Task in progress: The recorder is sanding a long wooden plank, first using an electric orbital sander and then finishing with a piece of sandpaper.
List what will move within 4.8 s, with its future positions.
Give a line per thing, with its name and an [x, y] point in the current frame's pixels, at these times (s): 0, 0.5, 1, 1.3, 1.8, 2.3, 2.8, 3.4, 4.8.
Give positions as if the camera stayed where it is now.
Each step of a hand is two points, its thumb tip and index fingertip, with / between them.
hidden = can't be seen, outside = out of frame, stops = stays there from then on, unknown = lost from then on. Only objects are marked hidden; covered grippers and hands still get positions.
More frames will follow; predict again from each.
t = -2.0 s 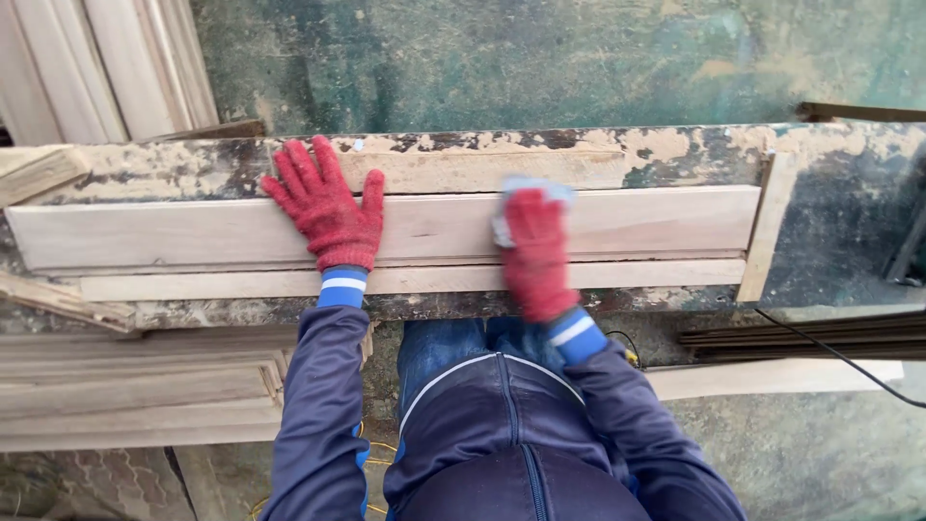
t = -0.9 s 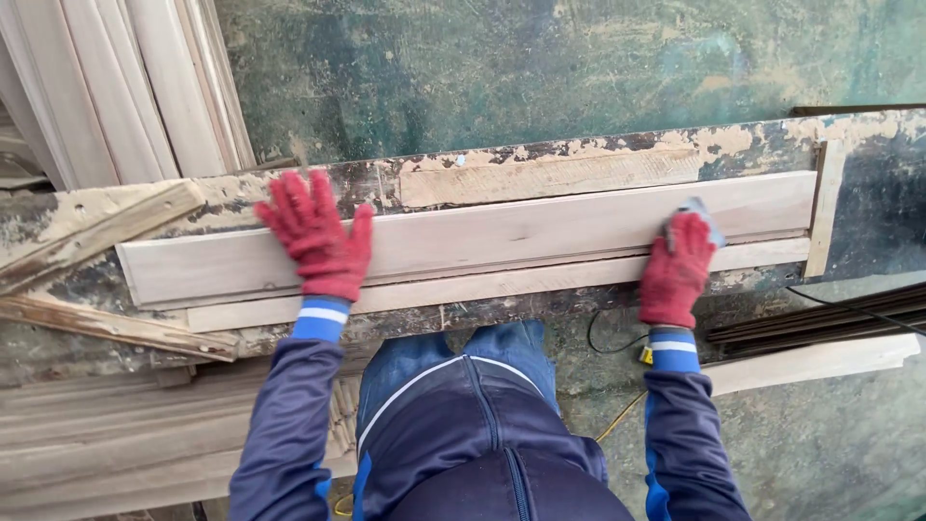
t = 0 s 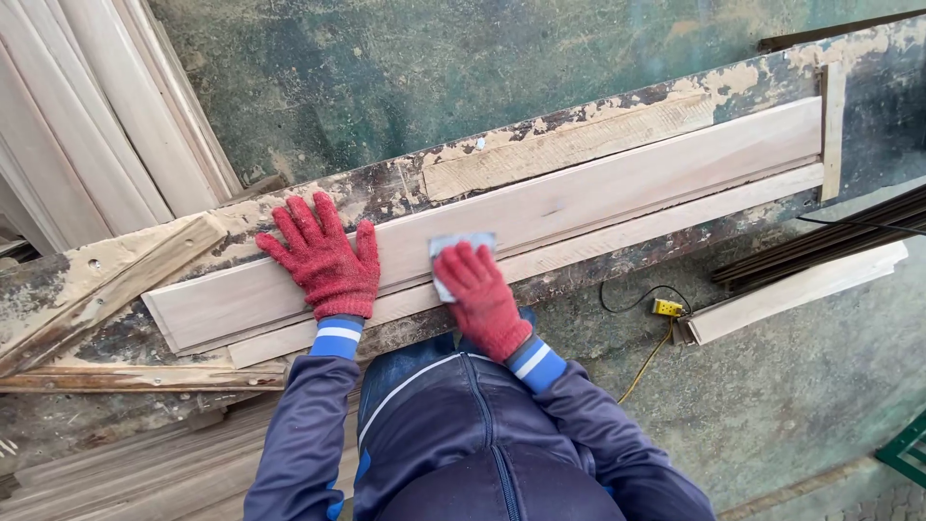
folded blue-grey sandpaper: [462, 263] [473, 231] [532, 190] [580, 181] [526, 195] [494, 220] [398, 243] [393, 239] [456, 221]
left hand: [369, 225]/[319, 195] [369, 223]/[318, 193] [369, 223]/[319, 195] [370, 223]/[321, 195] [367, 224]/[322, 195] [366, 224]/[319, 194] [349, 227]/[310, 201] [323, 227]/[275, 211] [304, 223]/[252, 214]
right hand: [459, 273]/[450, 244] [466, 249]/[460, 217] [502, 213]/[509, 181] [544, 211]/[544, 178] [499, 225]/[496, 194] [481, 255]/[465, 224] [408, 283]/[380, 253] [410, 273]/[378, 253] [475, 240]/[434, 235]

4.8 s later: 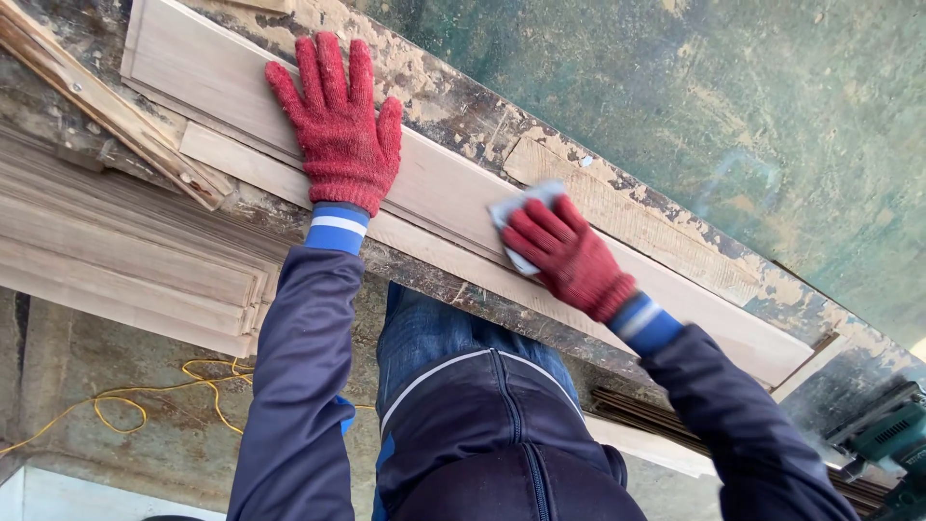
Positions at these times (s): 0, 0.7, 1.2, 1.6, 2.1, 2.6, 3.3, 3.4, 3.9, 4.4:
folded blue-grey sandpaper: [531, 224] [548, 260] [440, 177] [644, 273] [655, 263] [594, 220] [559, 213] [440, 163] [452, 204] [605, 238]
left hand: [398, 94]/[359, 34] [389, 94]/[354, 31] [396, 106]/[368, 46] [302, 29]/outside [301, 19]/outside [301, 19]/outside stops
right hand: [528, 253]/[503, 219] [530, 291]/[515, 252] [422, 218]/[422, 173] [599, 266]/[629, 251] [599, 246]/[636, 230] [539, 216]/[571, 188] [499, 217]/[534, 191] [416, 194]/[433, 154] [414, 222]/[430, 184] [552, 232]/[583, 214]

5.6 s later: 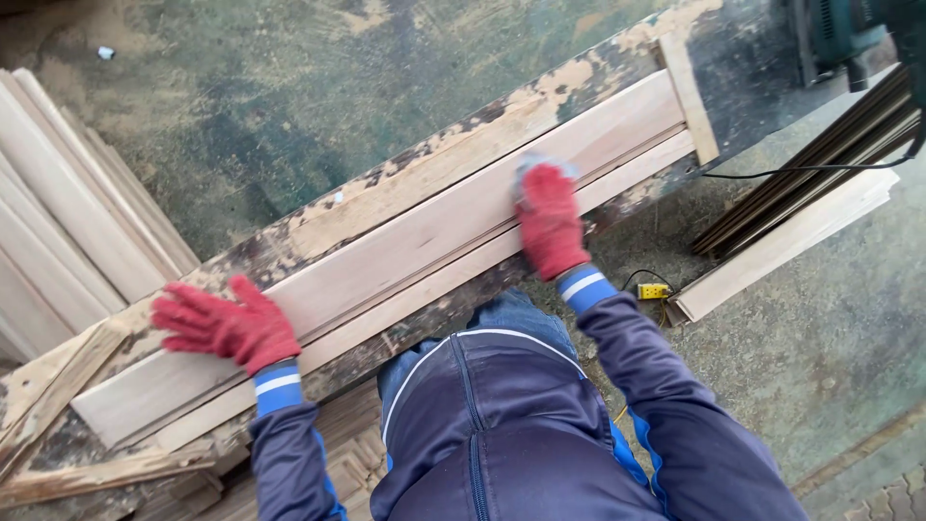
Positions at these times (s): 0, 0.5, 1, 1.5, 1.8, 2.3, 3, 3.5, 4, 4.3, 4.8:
folded blue-grey sandpaper: [543, 177] [662, 115] [676, 79] [685, 85] [589, 156] [420, 229] [216, 336] [170, 352] [142, 374] [80, 404] [220, 322]
left hand: [237, 277]/[167, 281] [392, 196]/[337, 188] [395, 196]/[342, 188] [398, 193]/[347, 184] [394, 196]/[343, 184] [332, 229]/[281, 231] [106, 448]/[79, 453] [112, 438]/[82, 438] [124, 437]/[98, 439] stops
right hand: [516, 204]/[523, 173] [614, 137]/[630, 110] [635, 107]/[651, 78] [636, 110]/[661, 85] [570, 180]/[570, 145] [436, 263]/[407, 244] [247, 351]/[203, 354] [206, 367]/[157, 372] [173, 388]/[133, 392] [122, 417]/[77, 418] [251, 338]/[209, 337]

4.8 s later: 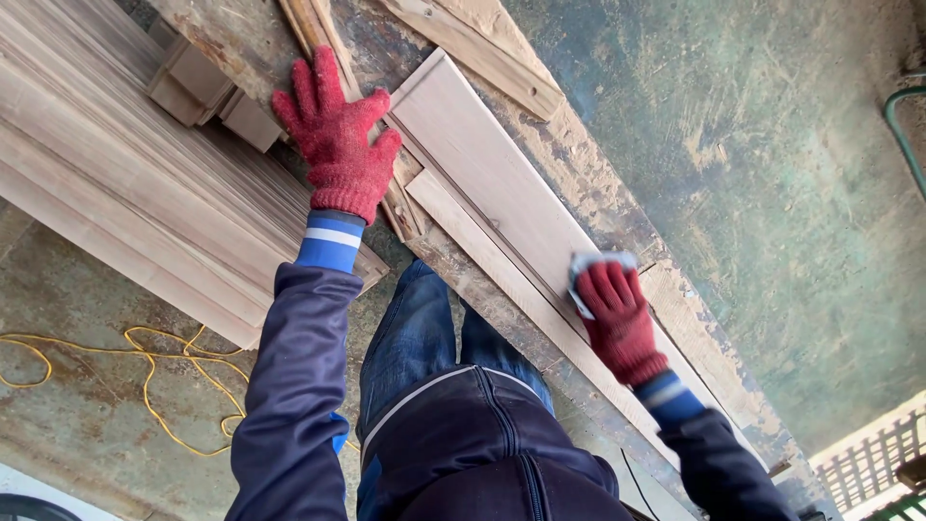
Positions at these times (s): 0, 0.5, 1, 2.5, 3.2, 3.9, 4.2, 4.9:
folded blue-grey sandpaper: [600, 281] [487, 138] [488, 193] [582, 306] [578, 247] [530, 164] [636, 321] [617, 289]
left hand: [391, 134]/[387, 104] [396, 141]/[385, 118] [390, 136]/[381, 112] [386, 117]/[379, 105] [389, 104]/[380, 105] [402, 103]/[382, 87] [405, 109]/[383, 90] [405, 110]/[393, 102]
right hand: [577, 302]/[580, 268] [471, 185]/[466, 135] [469, 225]/[463, 190] [561, 327]/[556, 294] [549, 267]/[550, 237] [500, 199]/[515, 154] [599, 335]/[623, 302] [581, 307]/[601, 269]

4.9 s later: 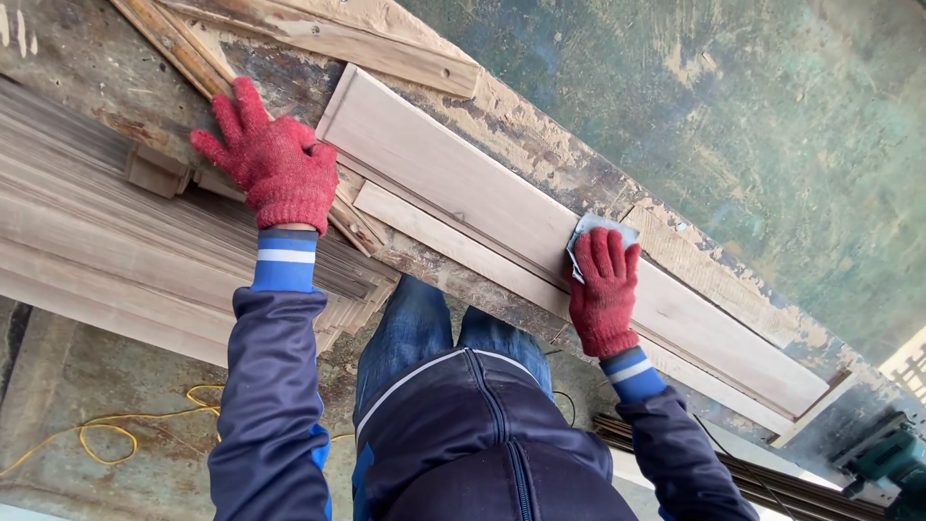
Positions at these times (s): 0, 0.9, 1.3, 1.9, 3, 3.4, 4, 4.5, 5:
long pale wooden plank: [593, 262] [593, 262] [593, 262] [593, 262] [653, 335] [621, 340] [638, 346] [634, 349] [628, 355]
folded blue-grey sandpaper: [600, 246] [648, 297] [610, 276] [598, 274] [626, 310] [320, 155] [329, 150] [362, 156] [509, 261]
left hand: [321, 149]/[307, 145] [331, 139]/[293, 122] [344, 165]/[328, 125] [340, 168]/[336, 134] [301, 34]/[397, 50] [245, 97]/[365, 69] [237, 40]/[397, 74] [228, 42]/[387, 68] [216, 39]/[375, 73]
right hand: [572, 275]/[576, 232] [614, 317]/[630, 290] [561, 289]/[586, 260] [558, 269]/[583, 248] [570, 307]/[611, 285] [267, 211]/[283, 126] [268, 207]/[292, 126] [308, 200]/[327, 130] [445, 270]/[480, 224]

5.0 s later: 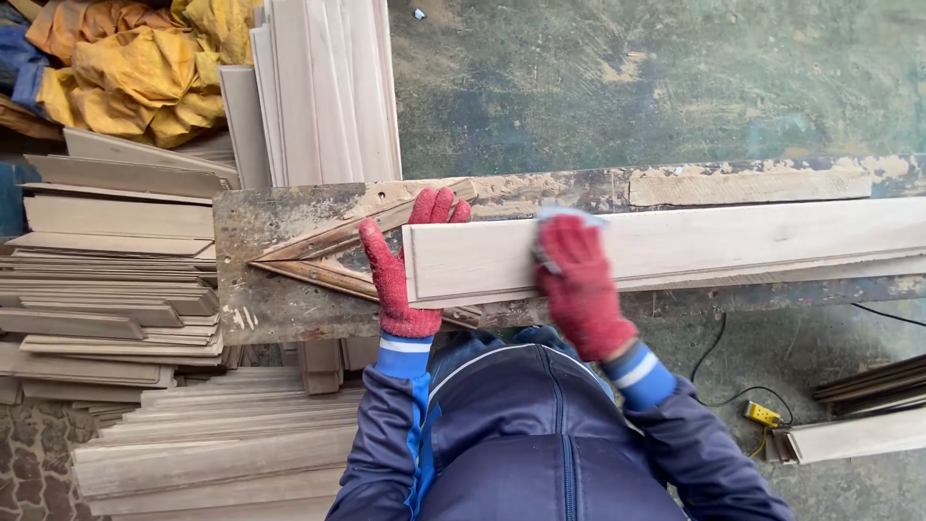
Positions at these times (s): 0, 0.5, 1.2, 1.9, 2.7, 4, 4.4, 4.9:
long pale wooden plank: [706, 243] [691, 239] [672, 244] [707, 214] [687, 243] [745, 204] [745, 207] [738, 208]
folded blue-grey sandpaper: [569, 237] [648, 250] [511, 281] [636, 257] [580, 244] [675, 204] [522, 247] [583, 234]
left hand: [359, 226]/[429, 192] [349, 230]/[420, 196] [347, 224]/[415, 190] [370, 196]/[431, 176] [348, 237]/[423, 195] [358, 232]/[421, 188] [370, 226]/[428, 184] [370, 228]/[429, 187]
right hand: [535, 272]/[534, 229] [614, 285]/[616, 246] [512, 326]/[480, 292] [621, 297]/[607, 267] [559, 286]/[550, 243] [640, 227]/[643, 192] [511, 293]/[507, 246] [564, 271]/[564, 229]

